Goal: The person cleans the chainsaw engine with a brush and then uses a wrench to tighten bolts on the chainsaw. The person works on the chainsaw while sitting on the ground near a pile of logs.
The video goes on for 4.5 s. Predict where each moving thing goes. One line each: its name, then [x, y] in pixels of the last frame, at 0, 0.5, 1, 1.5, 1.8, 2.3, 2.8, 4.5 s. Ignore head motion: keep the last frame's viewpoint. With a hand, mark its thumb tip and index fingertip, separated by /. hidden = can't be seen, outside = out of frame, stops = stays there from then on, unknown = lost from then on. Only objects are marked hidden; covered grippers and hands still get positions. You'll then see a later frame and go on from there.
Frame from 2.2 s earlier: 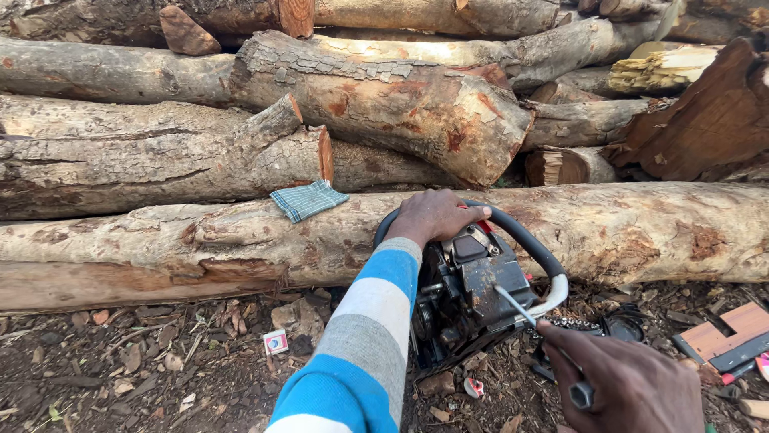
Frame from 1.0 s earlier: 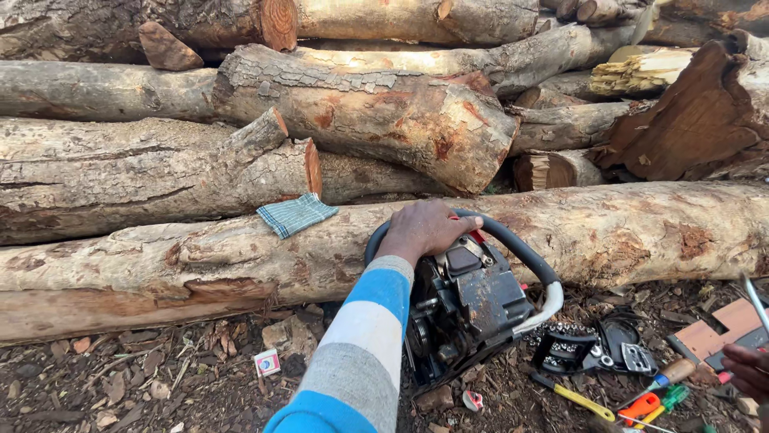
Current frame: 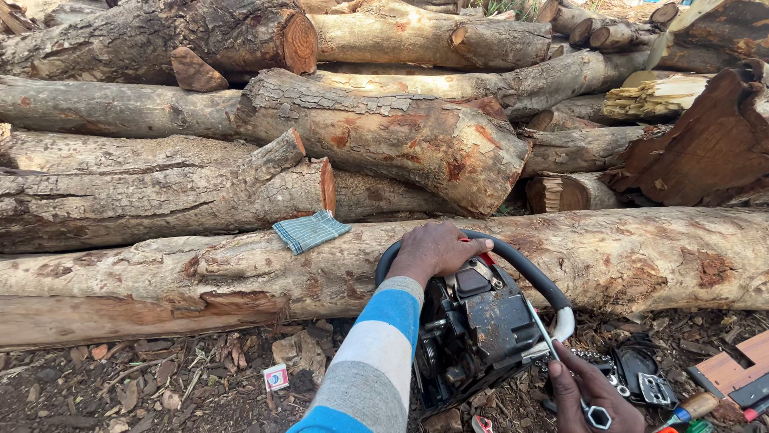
red and black chainsaw body: [475, 318] [474, 313] [480, 312] [484, 307] [493, 313] [486, 314] stops
steel socket wrench with screwdriver tip: [560, 361] [526, 367] [522, 358] [524, 347] [533, 340] [532, 340] [679, 354] [593, 345]
left hand: [492, 249]/[467, 259] [492, 251]/[466, 255] [492, 245]/[461, 253] [486, 243]/[466, 244] [495, 246]/[478, 245] [526, 301]/[497, 269] [501, 315]/[492, 283] [520, 328]/[510, 303]
right hand: [555, 372]/[561, 355] [517, 361]/[526, 329] [501, 361]/[514, 325] [504, 356]/[519, 317] [512, 353]/[531, 311] [507, 360]/[529, 311] [636, 361]/[644, 329] [599, 375]/[597, 344]

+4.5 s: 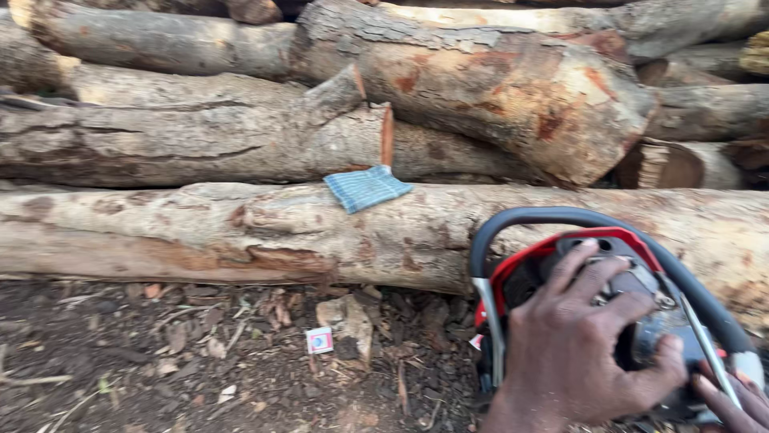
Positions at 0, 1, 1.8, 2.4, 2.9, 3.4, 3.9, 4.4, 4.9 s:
red and black chainsaw body: [607, 315] [618, 324] [621, 325] [623, 322] [623, 326] [619, 324] [612, 323] [617, 328] [618, 324]
steel socket wrench with screwdriver tip: [719, 367] outside outside [750, 421] [754, 411] [755, 416] [746, 422] [735, 420] outside
left hand: [662, 353]/[642, 313] [676, 354]/[667, 316] [671, 354]/[660, 318] [673, 353]/[660, 319] [678, 350]/[657, 320] [678, 354]/[657, 325] [675, 368]/[663, 328] [665, 369]/[660, 331] [665, 355]/[656, 321]
right hand: [722, 406]/[725, 367] outside outside outside/[736, 388] [716, 432]/[740, 385] outside/[747, 388] outside/[742, 401] outside/[733, 405] outside

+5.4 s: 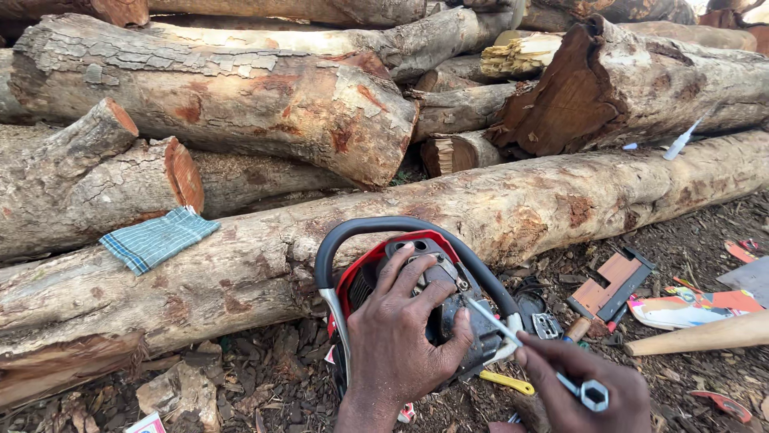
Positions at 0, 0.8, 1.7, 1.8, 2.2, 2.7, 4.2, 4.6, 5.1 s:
red and black chainsaw body: [416, 308] [457, 340] [418, 342] [415, 340] [407, 338] [396, 337] [393, 320] stops
steel socket wrench with screwdriver tip: [532, 352] [580, 366] [543, 341] [550, 339] [533, 340] [537, 364] [509, 385] [490, 385] [482, 393]
left hand: [459, 314]/[450, 289] [493, 364]/[494, 339] [418, 376]/[433, 346] [417, 374]/[432, 346] [402, 375]/[417, 342] [391, 368]/[405, 337] [398, 333]/[407, 305] [406, 338]/[415, 309] [407, 330]/[415, 303]
right hand: [523, 361]/[524, 343] [584, 373]/[594, 379] [571, 355]/[549, 336] [570, 353]/[550, 334] [557, 349]/[541, 331] [543, 376]/[538, 354] [498, 403]/[506, 373] [485, 409]/[490, 374] [487, 411]/[485, 369]

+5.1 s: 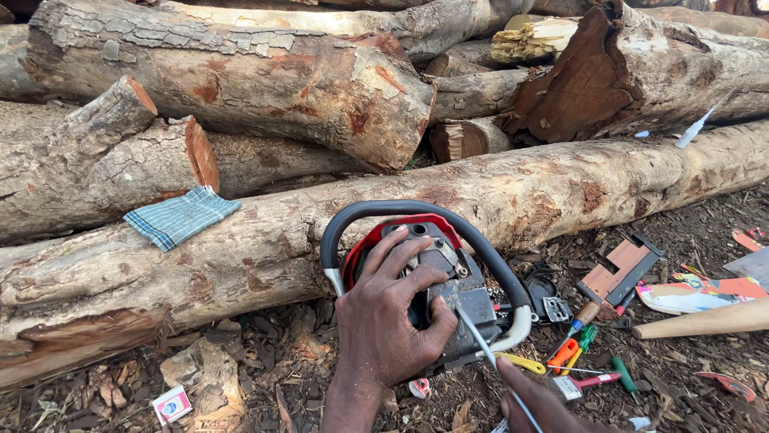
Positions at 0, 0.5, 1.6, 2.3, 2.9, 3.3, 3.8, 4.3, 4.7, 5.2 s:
red and black chainsaw body: [424, 291] [429, 291] stops
steel socket wrench with screwdriver tip: [499, 369] [506, 356] [507, 345] [492, 376] [498, 377] [499, 359] [503, 379] [516, 352] [482, 366] [466, 375]
left hand: [435, 304]/[442, 279] [439, 298]/[446, 278] [442, 293]/[449, 273] [443, 293]/[450, 274] [443, 291]/[451, 273] [445, 291]/[452, 273] [447, 293]/[453, 274] [448, 294]/[454, 274] [449, 291]/[455, 273] [442, 294]/[450, 274]
right hand: [503, 386]/[502, 347] [514, 373]/[507, 333] [521, 385]/[509, 343] [500, 391]/[497, 354] [505, 391]/[500, 355] [518, 390]/[509, 356] [506, 392]/[498, 355] [522, 372]/[523, 341] [478, 378]/[495, 349] [454, 391]/[478, 354]

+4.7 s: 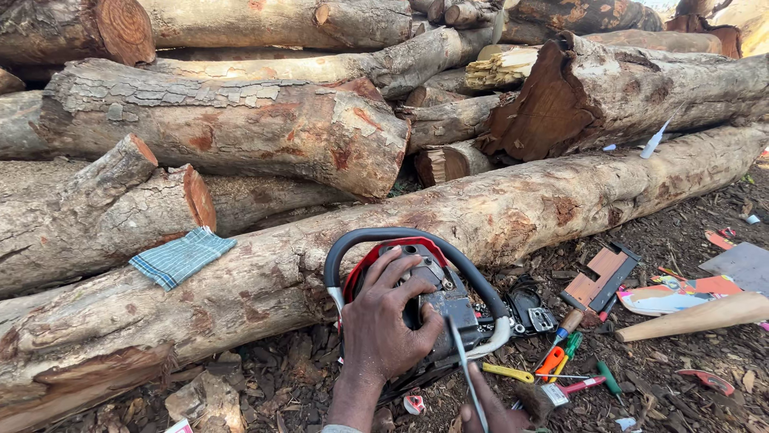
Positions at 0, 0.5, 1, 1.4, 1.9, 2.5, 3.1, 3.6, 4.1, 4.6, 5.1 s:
steel socket wrench with screwdriver tip: [469, 379] [456, 389] [462, 390] [466, 388] [477, 274] [469, 277] [470, 374] [439, 378] [459, 349] [452, 364] [472, 359]
left hand: [424, 309]/[429, 292] [418, 312]/[424, 293] [434, 304]/[425, 296] [436, 309]/[420, 297] [455, 330]/[426, 272] [445, 372]/[383, 292] [440, 375]/[376, 295] [434, 377]/[368, 296] [438, 371]/[375, 293] [446, 373]/[383, 294] [449, 372]/[388, 293]
right hand: [466, 390]/[480, 361] [445, 405]/[466, 367] [465, 398]/[474, 366] [470, 377]/[470, 348] [461, 288]/[460, 271] [465, 296]/[472, 265] [480, 392]/[481, 380] [443, 360]/[446, 341] [450, 359]/[458, 341] [465, 372]/[470, 354] [468, 365]/[473, 349]

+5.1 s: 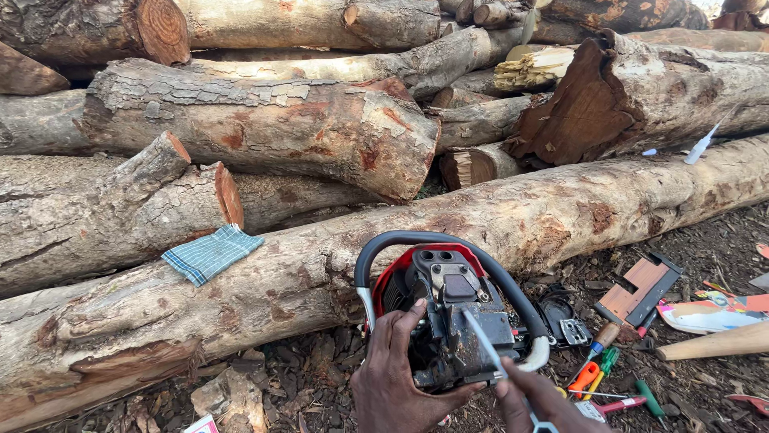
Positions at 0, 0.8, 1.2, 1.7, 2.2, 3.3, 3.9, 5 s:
steel socket wrench with screwdriver tip: [505, 372] [480, 403] [494, 391] [498, 390] [498, 395] [521, 385] [523, 377] [526, 365]
right hand: [501, 378]/[505, 361] [484, 389]/[505, 369] [497, 392]/[515, 371] [502, 399]/[513, 374] [502, 404]/[507, 376] [533, 398]/[535, 372] [527, 403]/[526, 376] [541, 396]/[532, 364]

